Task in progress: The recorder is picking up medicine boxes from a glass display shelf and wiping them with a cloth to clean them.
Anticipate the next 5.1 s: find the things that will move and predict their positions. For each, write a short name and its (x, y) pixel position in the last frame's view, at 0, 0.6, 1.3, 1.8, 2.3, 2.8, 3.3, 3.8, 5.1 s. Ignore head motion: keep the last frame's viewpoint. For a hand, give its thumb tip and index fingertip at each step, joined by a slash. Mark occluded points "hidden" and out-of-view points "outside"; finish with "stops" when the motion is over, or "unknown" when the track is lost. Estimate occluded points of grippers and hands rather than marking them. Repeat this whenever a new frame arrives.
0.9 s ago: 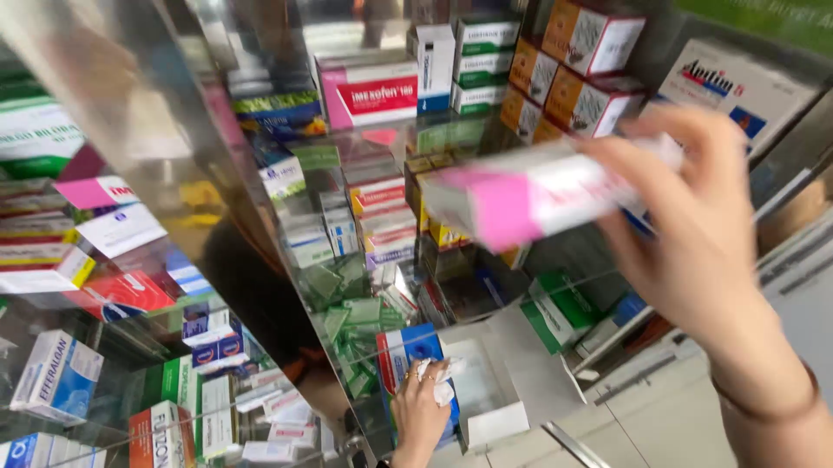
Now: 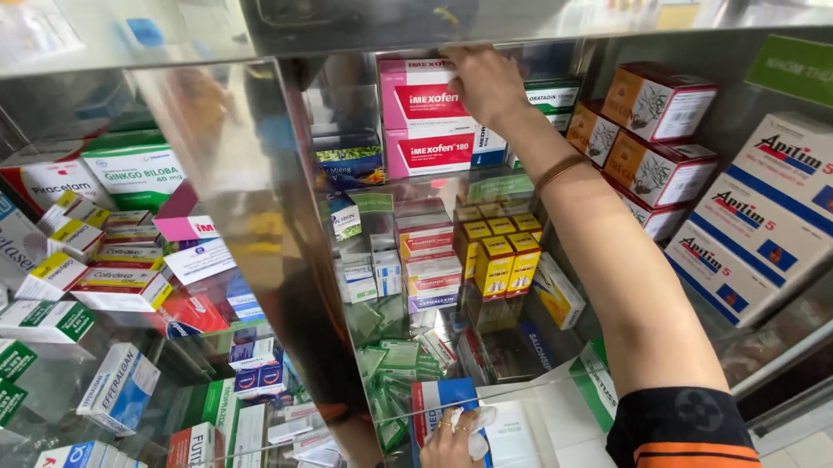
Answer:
pink and white Imexofen box: (193, 218) (193, 218) (205, 207) (559, 194) (570, 407) outside outside (535, 466) (535, 241)
crumpled white cloth: (476, 432) (477, 434) (474, 435) (474, 428) outside outside (524, 461) outside (476, 463)
left hand: (472, 456)/(473, 411) (470, 457)/(470, 416) (473, 455)/(467, 414) (472, 444)/(470, 410) outside/(494, 455) outside/(577, 441) (536, 454)/(551, 443) outside (488, 458)/(476, 450)
right hand: (456, 85)/(446, 46) (473, 81)/(450, 54) (267, 231)/(262, 167) (623, 258)/(583, 184) unknown

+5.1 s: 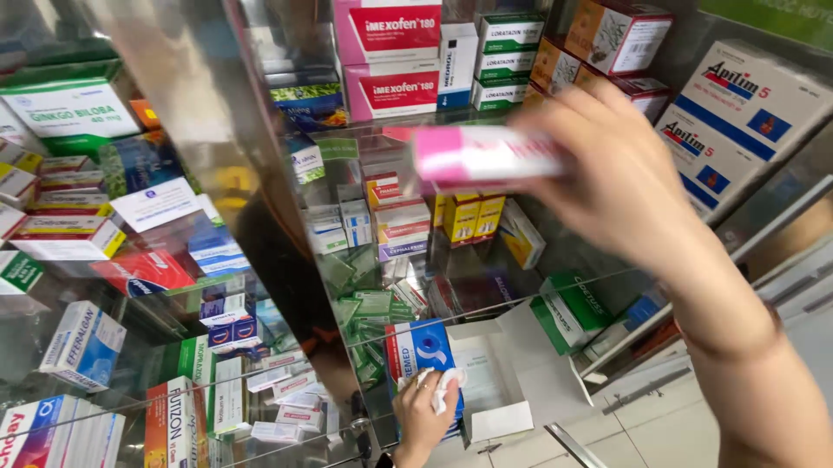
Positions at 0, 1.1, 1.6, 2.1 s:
pink and white Imexofen box: (484, 156) (374, 17) (379, 22) (379, 22)
right hand: (526, 187)/(521, 137) (411, 71)/(400, 61) (273, 157)/(279, 133) (322, 185)/(301, 164)

